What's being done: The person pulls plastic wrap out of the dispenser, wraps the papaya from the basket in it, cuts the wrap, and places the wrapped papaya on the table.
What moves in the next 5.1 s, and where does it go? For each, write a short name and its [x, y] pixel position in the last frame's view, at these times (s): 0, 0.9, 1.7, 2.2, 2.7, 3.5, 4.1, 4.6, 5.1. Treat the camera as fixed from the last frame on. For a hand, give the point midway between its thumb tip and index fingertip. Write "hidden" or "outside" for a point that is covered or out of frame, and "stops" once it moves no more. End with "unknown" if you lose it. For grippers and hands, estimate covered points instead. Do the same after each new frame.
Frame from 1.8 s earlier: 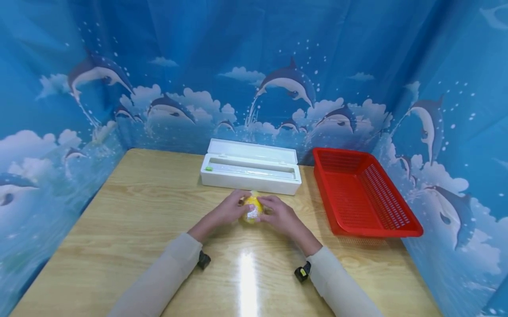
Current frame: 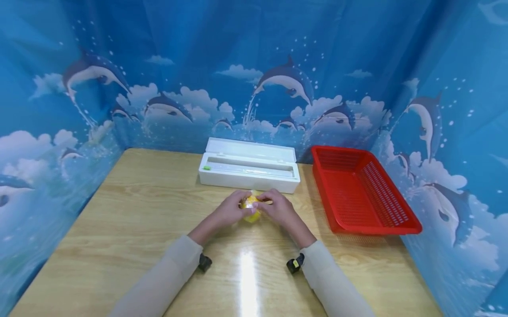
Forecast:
left hand: [253, 201] [249, 196] [252, 199] [253, 202] [253, 202] [257, 204] [258, 206] [254, 203] [244, 208]

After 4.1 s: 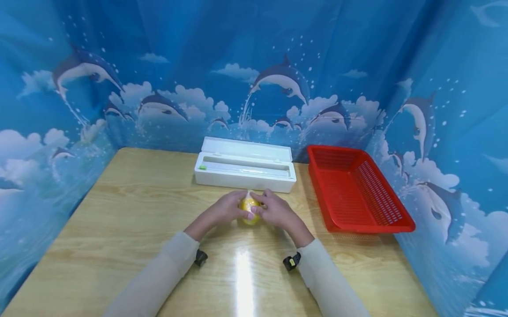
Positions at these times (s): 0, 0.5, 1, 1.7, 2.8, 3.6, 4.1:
yellow papaya in plastic wrap: [250, 210] [249, 208] [244, 208] [236, 209] [245, 212] stops
left hand: [254, 206] [250, 203] [241, 208] [237, 204] [241, 206] [247, 207] [247, 208]

